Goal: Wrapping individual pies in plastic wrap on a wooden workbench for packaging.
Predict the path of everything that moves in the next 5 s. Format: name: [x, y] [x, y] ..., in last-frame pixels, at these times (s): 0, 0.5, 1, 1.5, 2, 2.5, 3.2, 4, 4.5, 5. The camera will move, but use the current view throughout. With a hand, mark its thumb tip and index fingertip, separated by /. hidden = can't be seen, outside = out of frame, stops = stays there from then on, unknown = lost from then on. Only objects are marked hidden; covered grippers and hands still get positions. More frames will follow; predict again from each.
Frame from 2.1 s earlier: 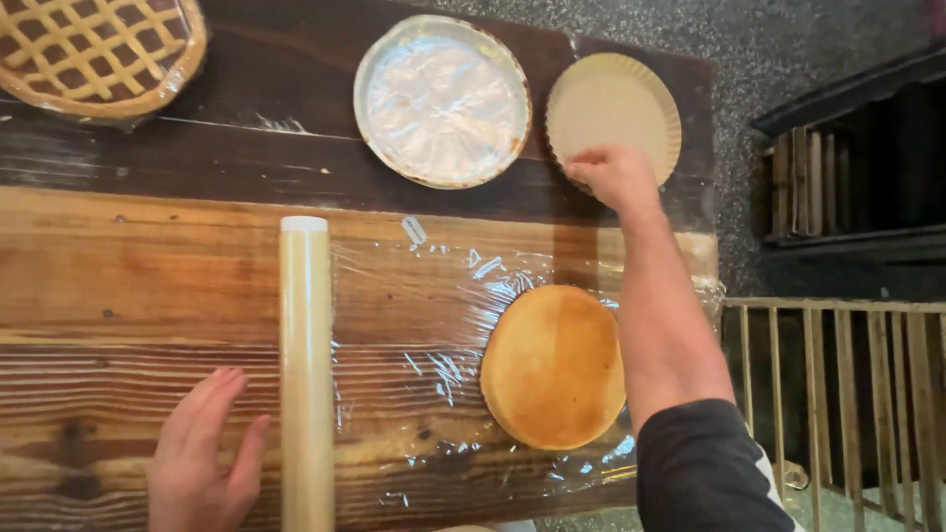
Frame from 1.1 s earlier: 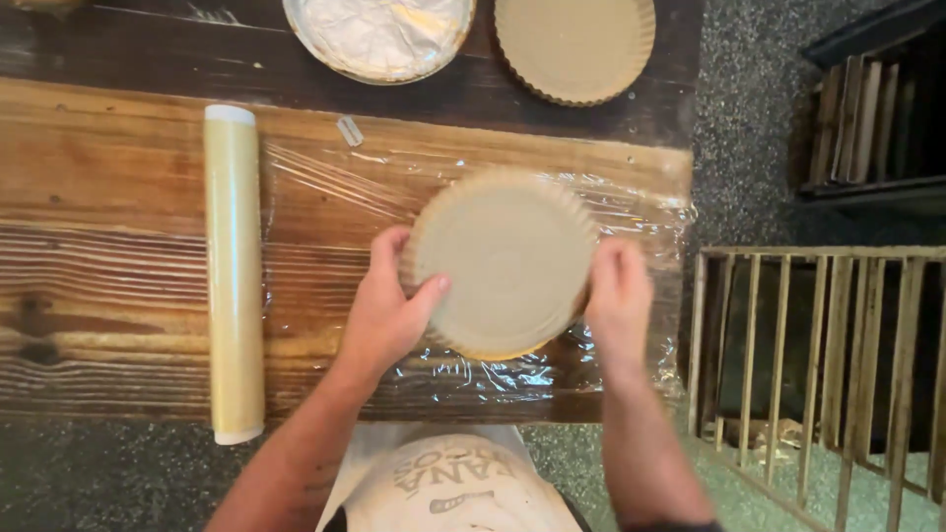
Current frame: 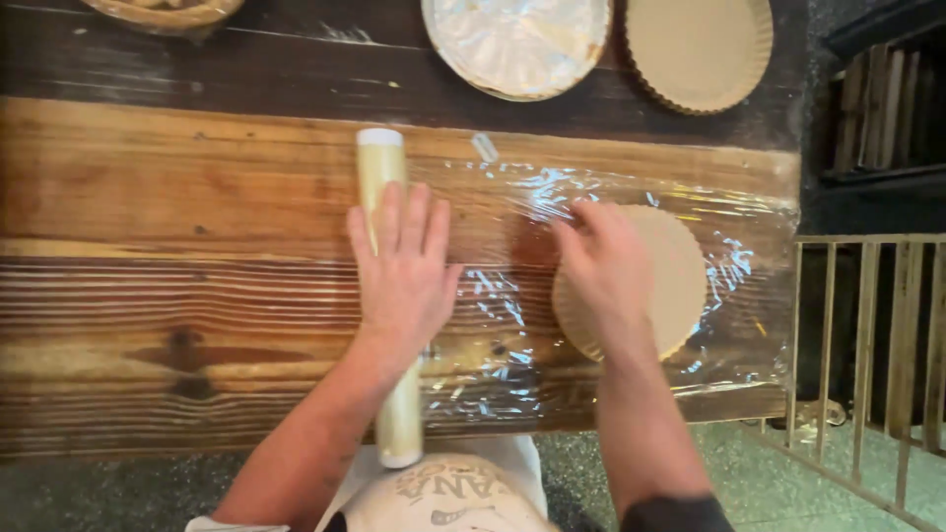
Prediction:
roll of plastic wrap: [390, 296] [354, 296] [350, 285] [339, 289] [335, 285] [355, 283] [333, 266] stops
razor blade: [485, 146] [485, 144] [494, 198] [474, 173] [454, 148] [435, 125] stops
sheet of clear plastic wrap: [599, 288] [599, 288] [599, 288] [599, 288] [599, 288] [599, 288] [599, 288] [612, 293] [618, 295] [637, 295]
left hand: [455, 270]/[445, 202] [392, 270]/[364, 190] [381, 266]/[357, 182] [371, 269]/[347, 186] [369, 265]/[342, 182] [393, 272]/[352, 191] [366, 272]/[303, 187] [389, 191]/[403, 198] [425, 288]/[455, 263] [495, 225]/[499, 226]
right hand: [552, 225]/[569, 208] [489, 159]/[506, 152] [496, 209]/[499, 197] [432, 150]/[439, 158] [463, 325]/[459, 325] [485, 148]/[472, 136] [486, 175]/[476, 147] [392, 471]/[404, 463] [466, 420]/[474, 426] [544, 447]/[551, 440]

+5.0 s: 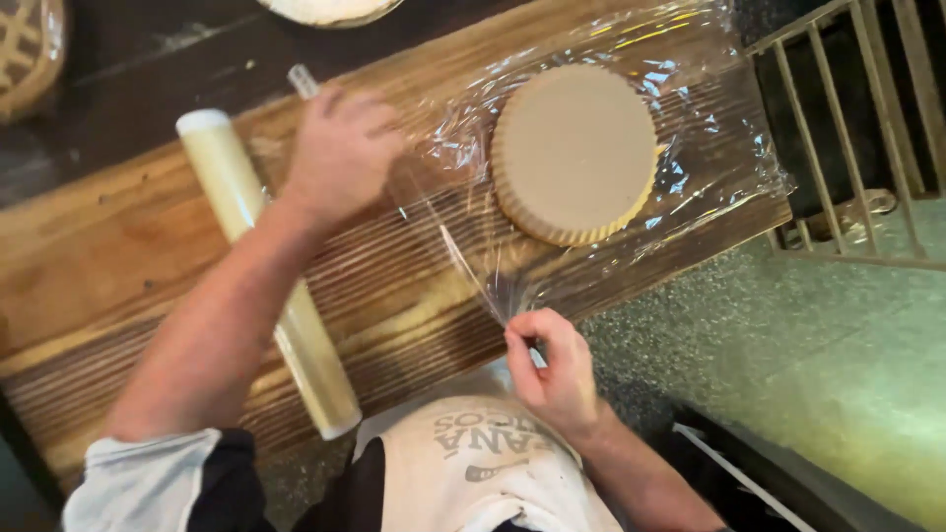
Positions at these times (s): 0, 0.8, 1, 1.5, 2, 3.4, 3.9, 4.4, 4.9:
sheet of clear plastic wrap: [576, 160] [603, 164] [596, 161] [566, 166] [602, 149] [549, 187] [551, 188] [555, 200] [559, 197]
left hand: [388, 151]/[394, 150] [544, 45]/[523, 31] [540, 6]/[511, 10] [737, 6]/outside outside [597, 124]/[601, 92] [596, 120]/[600, 111] [576, 74]/[565, 84] [529, 102]/[524, 105]
right hand: [515, 337]/[517, 327] [664, 253]/[636, 238] [662, 260]/[642, 243] [772, 175]/[764, 170] [849, 176]/[852, 155] outside [589, 73]/[570, 71] [572, 105]/[593, 40] [571, 104]/[560, 67]

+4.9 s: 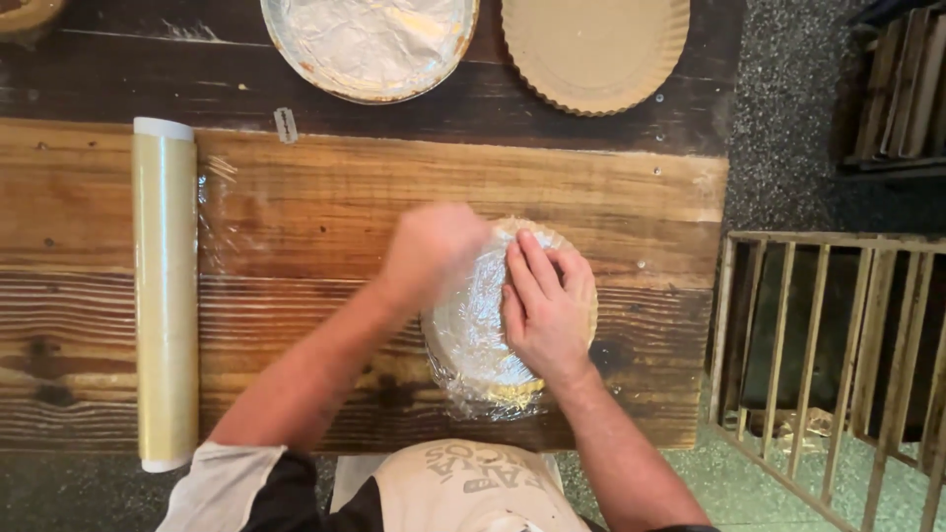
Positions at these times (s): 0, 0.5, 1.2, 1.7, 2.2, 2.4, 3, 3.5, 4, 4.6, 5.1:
roll of plastic wrap: [166, 296] [166, 296] [166, 296] [166, 296] [166, 296] [166, 296] [166, 296] [166, 296] [166, 296] [100, 310] [158, 346]
lattice-topped pie: hidden hidden hidden hidden hidden hidden hidden [441, 292] outside outside outside
sheet of clear plastic wrap: [500, 318] [504, 327] [509, 322] [507, 314] [509, 309] [511, 310] [509, 308] [441, 292] outside outside outside
left hand: [482, 248]/[476, 248] [546, 318]/[541, 249] [517, 396]/[532, 280] [502, 349]/[536, 311] [502, 416]/[493, 403] [522, 379]/[499, 368] [496, 311]/[446, 250] [333, 315]/[351, 287] outside [115, 431]/[54, 411] [208, 443]/[197, 432]
right hand: [506, 281]/[509, 246] [521, 296]/[511, 301] [582, 408]/[574, 410] [535, 331]/[522, 319] [537, 320]/[525, 308] [536, 324]/[527, 306] [500, 342]/[564, 296] [457, 232]/[440, 196] [333, 245]/[336, 197] [146, 133]/[161, 96] [200, 216]/[161, 163]

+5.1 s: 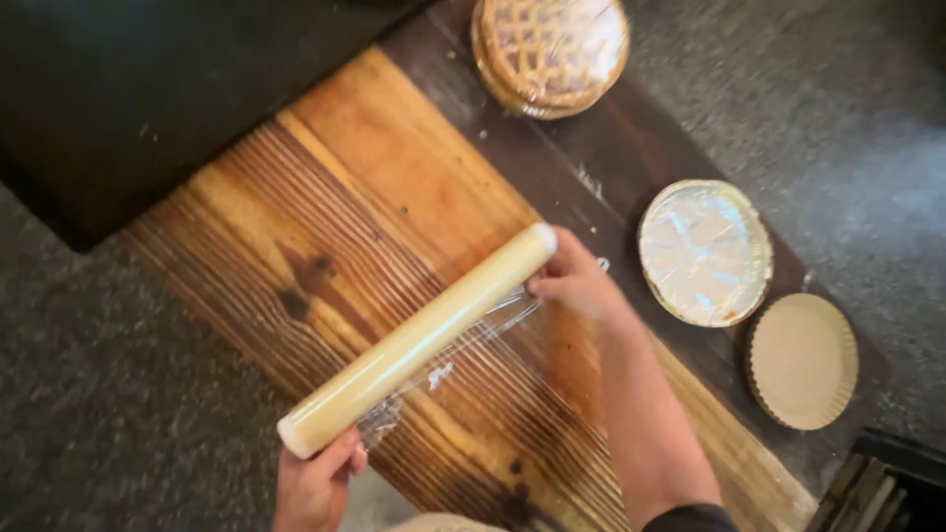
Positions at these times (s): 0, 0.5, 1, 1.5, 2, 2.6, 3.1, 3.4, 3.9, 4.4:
roll of plastic wrap: [420, 340] [484, 354] [619, 475] [683, 529] outside [573, 447] [501, 360] [488, 336] [482, 352] [480, 343]
left hand: [356, 433]/[349, 415] outside outside outside outside [521, 461]/[516, 441] [500, 406]/[476, 347] [474, 382]/[467, 333] [479, 386]/[469, 332] [316, 160]/[287, 104]
right hand: [530, 287]/[532, 239] [652, 370]/[667, 389] [760, 483]/[757, 482] [797, 513]/[799, 515] outside outside outside outside outside [685, 298]/[661, 300]

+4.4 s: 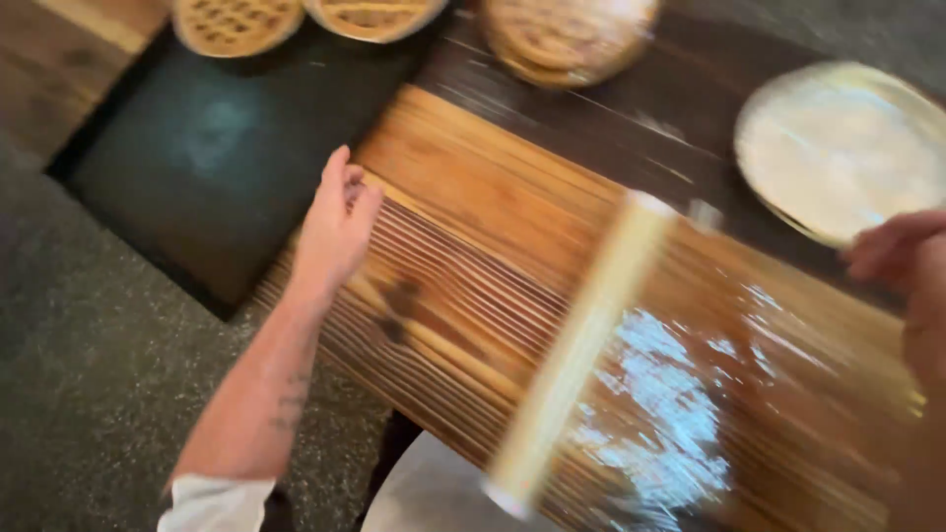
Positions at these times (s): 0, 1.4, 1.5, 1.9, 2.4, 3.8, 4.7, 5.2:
foil pie tin: [236, 27] [415, 131] [568, 266] [896, 505] [889, 498] stops
lattice-topped pie in foil tin: [374, 9] [374, 9] [374, 9] [374, 9] [374, 9] [464, 253] [498, 237] [498, 237]
black baking tray: [236, 133] [236, 133] [236, 133] [236, 133] [236, 133] [236, 133] outside hidden
right hand: [842, 214]/[808, 228] [605, 172]/[609, 142] [813, 310]/[802, 267] outside [809, 349]/[864, 316] [357, 189]/[400, 171] [127, 222]/[180, 210] [291, 447]/[305, 444]

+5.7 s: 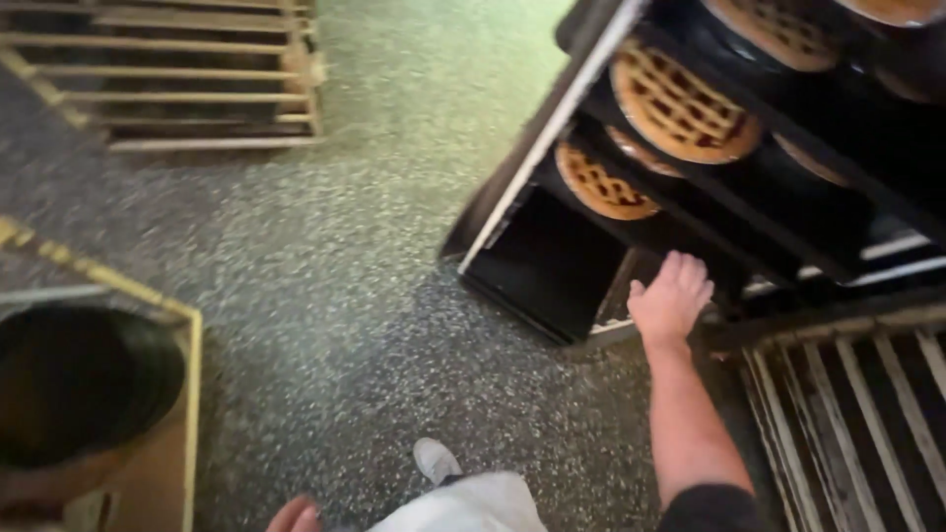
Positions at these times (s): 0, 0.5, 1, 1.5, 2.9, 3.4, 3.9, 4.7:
black baking tray with four lattice pies: [636, 222] [387, 464] [483, 217] [514, 198] outside hidden hidden hidden
left hand: [307, 499]/[297, 484] outside [353, 369]/[380, 373] [408, 356]/[424, 368] outside outside outside outside
right hand: [635, 284]/[675, 254] outside [666, 107]/[608, 116] [685, 90]/[635, 91] outside outside outside outside

